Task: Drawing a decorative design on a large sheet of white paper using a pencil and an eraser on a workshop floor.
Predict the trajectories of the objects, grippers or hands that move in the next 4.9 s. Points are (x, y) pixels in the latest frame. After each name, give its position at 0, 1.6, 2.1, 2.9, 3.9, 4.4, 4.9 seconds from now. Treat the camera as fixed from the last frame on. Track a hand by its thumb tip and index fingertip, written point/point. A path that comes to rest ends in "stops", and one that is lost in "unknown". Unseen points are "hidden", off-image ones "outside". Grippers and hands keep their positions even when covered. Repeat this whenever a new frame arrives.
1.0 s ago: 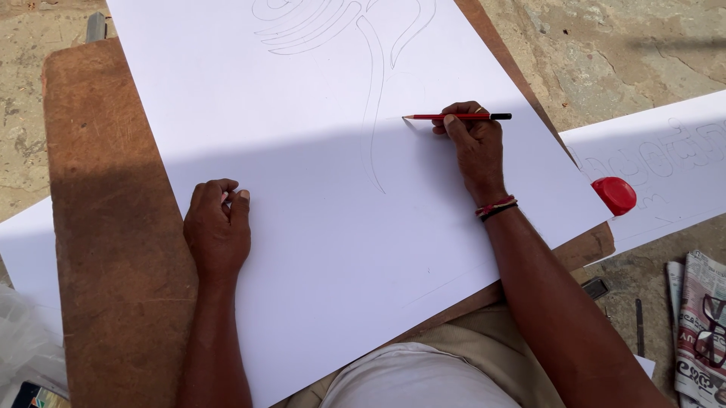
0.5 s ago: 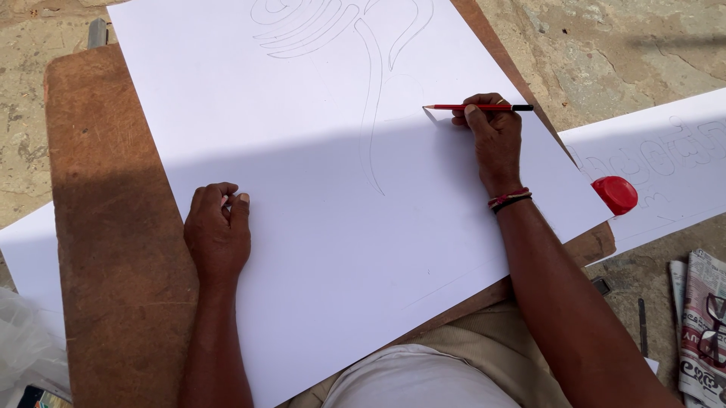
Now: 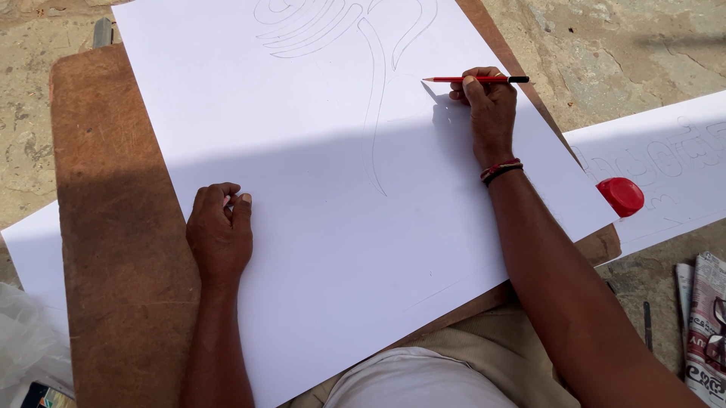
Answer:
red and black pencil: (476, 79) (450, 75) (462, 77) (480, 98) (473, 126) (448, 128) (461, 127)
right hand: (466, 79)/(460, 79) (441, 75)/(434, 75) (454, 77)/(448, 77) (470, 95)/(465, 95) (464, 124)/(457, 123) (440, 128)/(433, 125) (450, 126)/(442, 123)

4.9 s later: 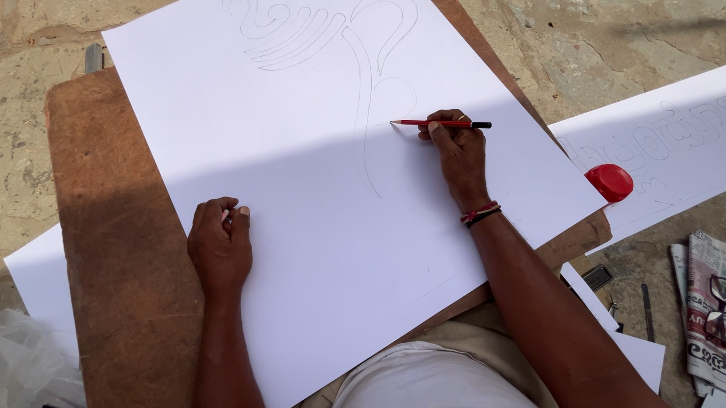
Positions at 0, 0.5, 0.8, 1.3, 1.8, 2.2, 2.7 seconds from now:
red and black pencil: (441, 124) (462, 118) (455, 121) (470, 124) (490, 142) (500, 167) (456, 222)
right hand: (431, 123)/(424, 121) (452, 118)/(445, 118) (448, 118)/(441, 118) (461, 122)/(455, 121) (480, 140)/(474, 138) (490, 165)/(483, 163) (454, 218)/(445, 213)

